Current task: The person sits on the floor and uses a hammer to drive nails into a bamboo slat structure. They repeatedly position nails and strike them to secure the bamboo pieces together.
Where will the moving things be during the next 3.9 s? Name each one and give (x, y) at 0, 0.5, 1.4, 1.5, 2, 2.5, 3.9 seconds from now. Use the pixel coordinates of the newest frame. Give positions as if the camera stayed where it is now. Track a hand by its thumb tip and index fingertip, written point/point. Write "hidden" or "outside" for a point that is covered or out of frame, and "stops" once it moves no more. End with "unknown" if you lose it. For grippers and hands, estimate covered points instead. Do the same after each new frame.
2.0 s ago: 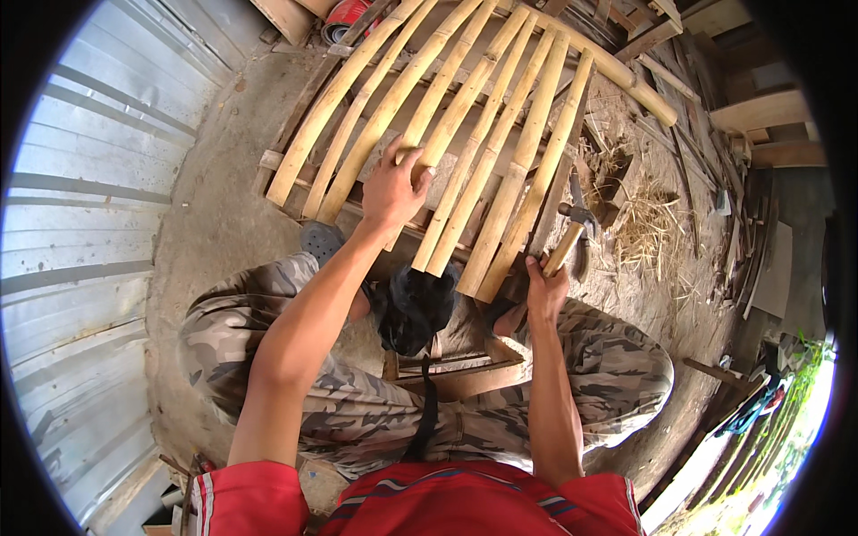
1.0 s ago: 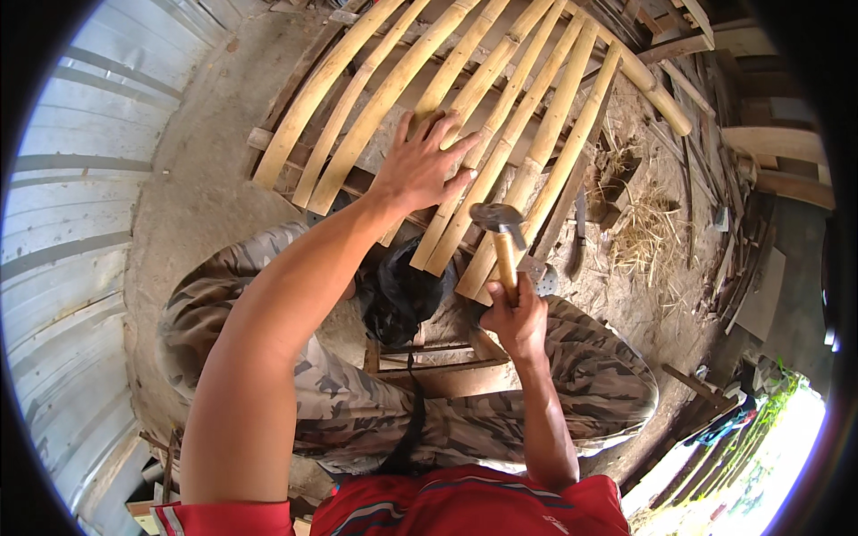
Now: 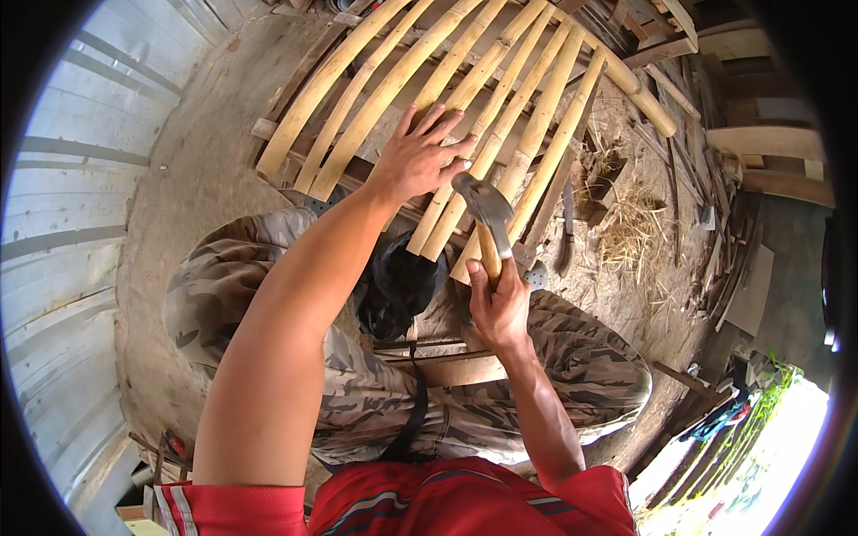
claw hammer with wooden handle: (488, 239) (470, 236) (478, 236) (471, 239) (476, 226) (456, 234) (572, 211)
bamboo slat panel on wooden frame: (449, 118) (449, 118) (449, 118) (449, 118) (449, 118) (449, 118) (470, 104)
left hand: (464, 165)/(471, 140) (467, 165)/(475, 139) (460, 164)/(470, 140) (463, 163)/(472, 140) (459, 158)/(469, 136) (456, 159)/(466, 139) (310, 91)/(268, 97)
right hand: (465, 262)/(482, 268) (466, 267)/(482, 269) (458, 262)/(474, 269) (460, 263)/(474, 268) (464, 253)/(480, 265) (448, 262)/(467, 273) (529, 223)/(537, 233)

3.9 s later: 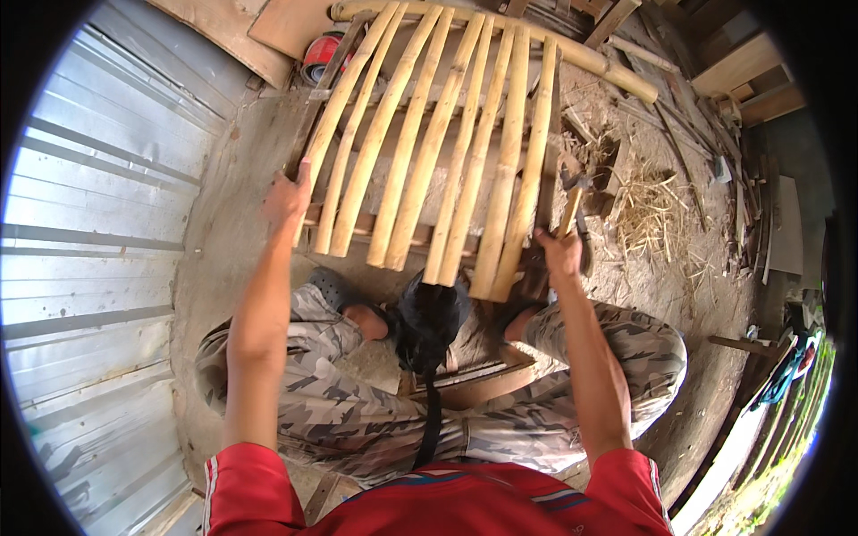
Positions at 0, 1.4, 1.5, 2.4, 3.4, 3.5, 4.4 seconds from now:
claw hammer with wooden handle: (571, 209) (485, 206) (480, 203) (490, 204) (485, 200) (484, 201) (496, 205)
small metal nail: hidden hidden hidden hidden (429, 298) (424, 285) (401, 228)
left hand: (306, 163)/(274, 176) (395, 219)/(382, 205) (380, 231)/(367, 222) (432, 322)/(434, 314) (427, 301)/(432, 298) (420, 283)/(424, 280) (405, 228)/(403, 222)
right hand: (533, 233)/(545, 240) (476, 251)/(496, 237) (473, 252)/(492, 239) (474, 250)/(505, 229) (475, 244)/(498, 231) stops

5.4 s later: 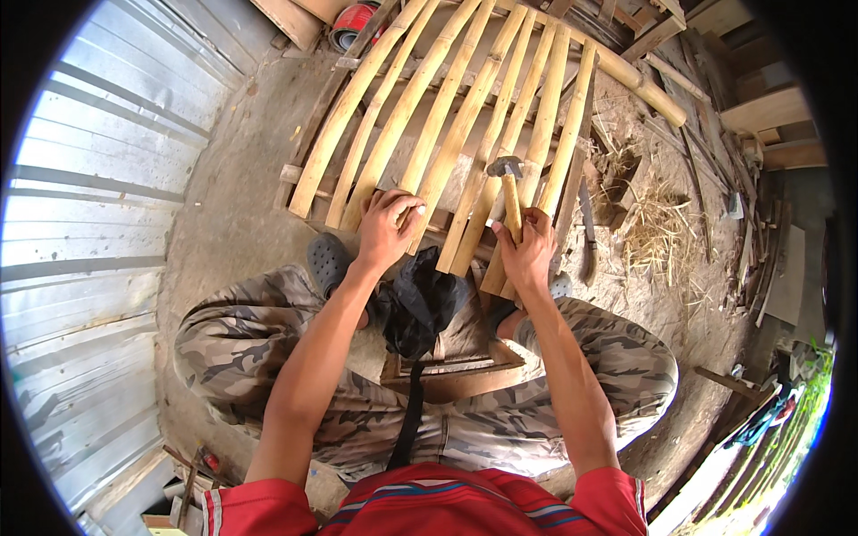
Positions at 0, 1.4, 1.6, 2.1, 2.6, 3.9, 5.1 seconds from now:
claw hammer with wooden handle: (511, 198) (459, 228) (459, 230) (464, 225) (468, 221) (465, 230) (469, 234)
right hand: (493, 227)/(518, 222) (453, 259)/(476, 264) (455, 262)/(477, 264) (453, 257)/(475, 264) (459, 253)/(481, 260) (459, 261)/(481, 269) (457, 265)/(477, 276)

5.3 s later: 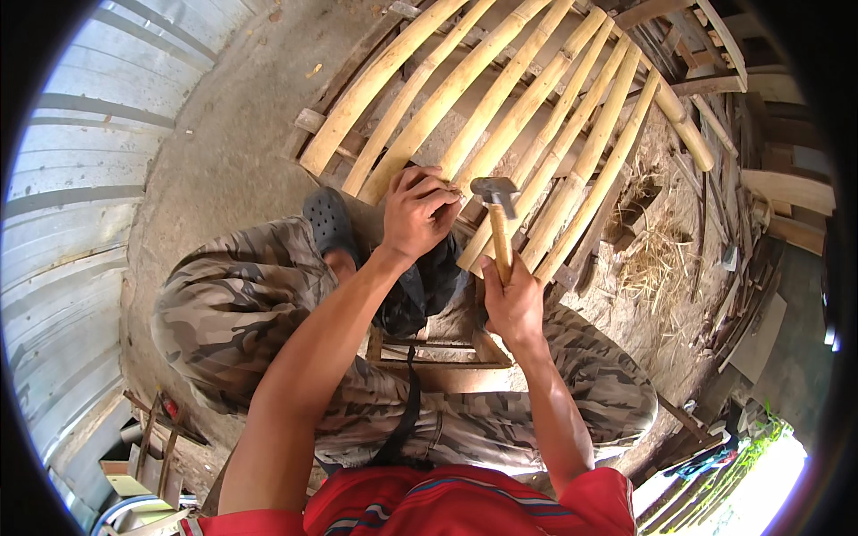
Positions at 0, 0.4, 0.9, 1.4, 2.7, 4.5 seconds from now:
claw hammer with wooden handle: (500, 228) (491, 226) (509, 233) (508, 221) (491, 221) (521, 219)
left hand: (458, 200)/(455, 200) (458, 199)/(457, 193) (457, 199)/(457, 194) (429, 180)/(433, 159) (417, 180)/(417, 157) (417, 188)/(410, 157)
right hand: (484, 258)/(499, 273) (481, 259)/(497, 274) (481, 262)/(496, 273) (492, 253)/(510, 271) (474, 258)/(488, 270) (502, 256)/(503, 272)

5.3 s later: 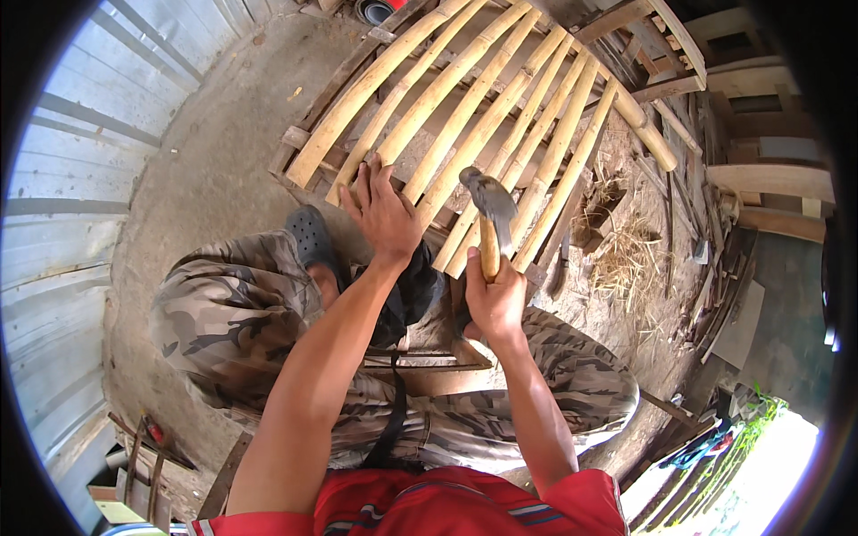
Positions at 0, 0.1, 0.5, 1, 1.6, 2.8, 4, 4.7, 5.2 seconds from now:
claw hammer with wooden handle: (489, 233) (460, 237) (462, 231) (475, 228) (543, 252) (497, 249) (504, 224) (515, 196) (497, 213)
bamboo slat panel on wooden frame: (472, 134) (472, 134) (472, 134) (472, 134) (494, 129) stops
left hand: (399, 195)/(389, 165) (402, 193)/(392, 163) (398, 193)/(391, 164) (395, 195)/(387, 163) (422, 190)/(402, 169) (398, 287)/(399, 283) (403, 273)/(409, 272) (424, 275)/(430, 276) (399, 283)/(396, 277)
right hand: (469, 258)/(474, 267) (462, 262)/(469, 269) (465, 261)/(474, 265) (464, 263)/(470, 269) (533, 279)/(541, 288) (498, 270)/(511, 248) (506, 252)/(517, 246) (506, 229)/(515, 230) (496, 247)/(507, 238)

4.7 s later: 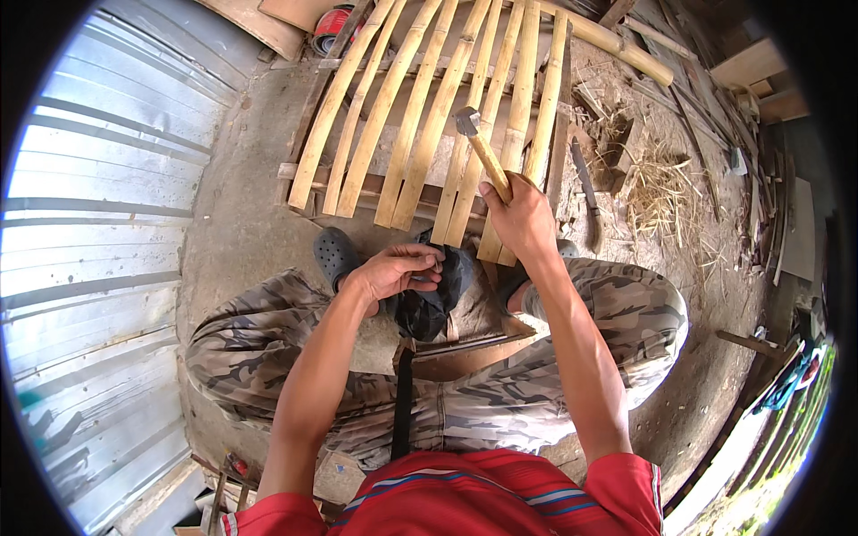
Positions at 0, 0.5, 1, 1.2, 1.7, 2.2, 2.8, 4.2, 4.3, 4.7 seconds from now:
claw hammer with wooden handle: (484, 153) (482, 177) (487, 206) (484, 206) (478, 206) (468, 192) (498, 190) (480, 195) stops
small metal nail: hidden hidden hidden hidden hidden (433, 262) (444, 234) (392, 185) stops
left hand: (432, 257)/(441, 257) (431, 277)/(429, 272) (438, 294)/(436, 290) (440, 296)/(437, 291) (441, 283)/(438, 280) (432, 262)/(434, 265) (434, 237)/(437, 228) (394, 190)/(394, 183) stops
right hand: (486, 187)/(501, 186) (492, 209)/(503, 198) (497, 227)/(500, 203) (495, 228)/(500, 203) (492, 227)/(496, 202) (476, 220)/(487, 211) (456, 235)/(456, 237) (468, 220)/(477, 226) stops

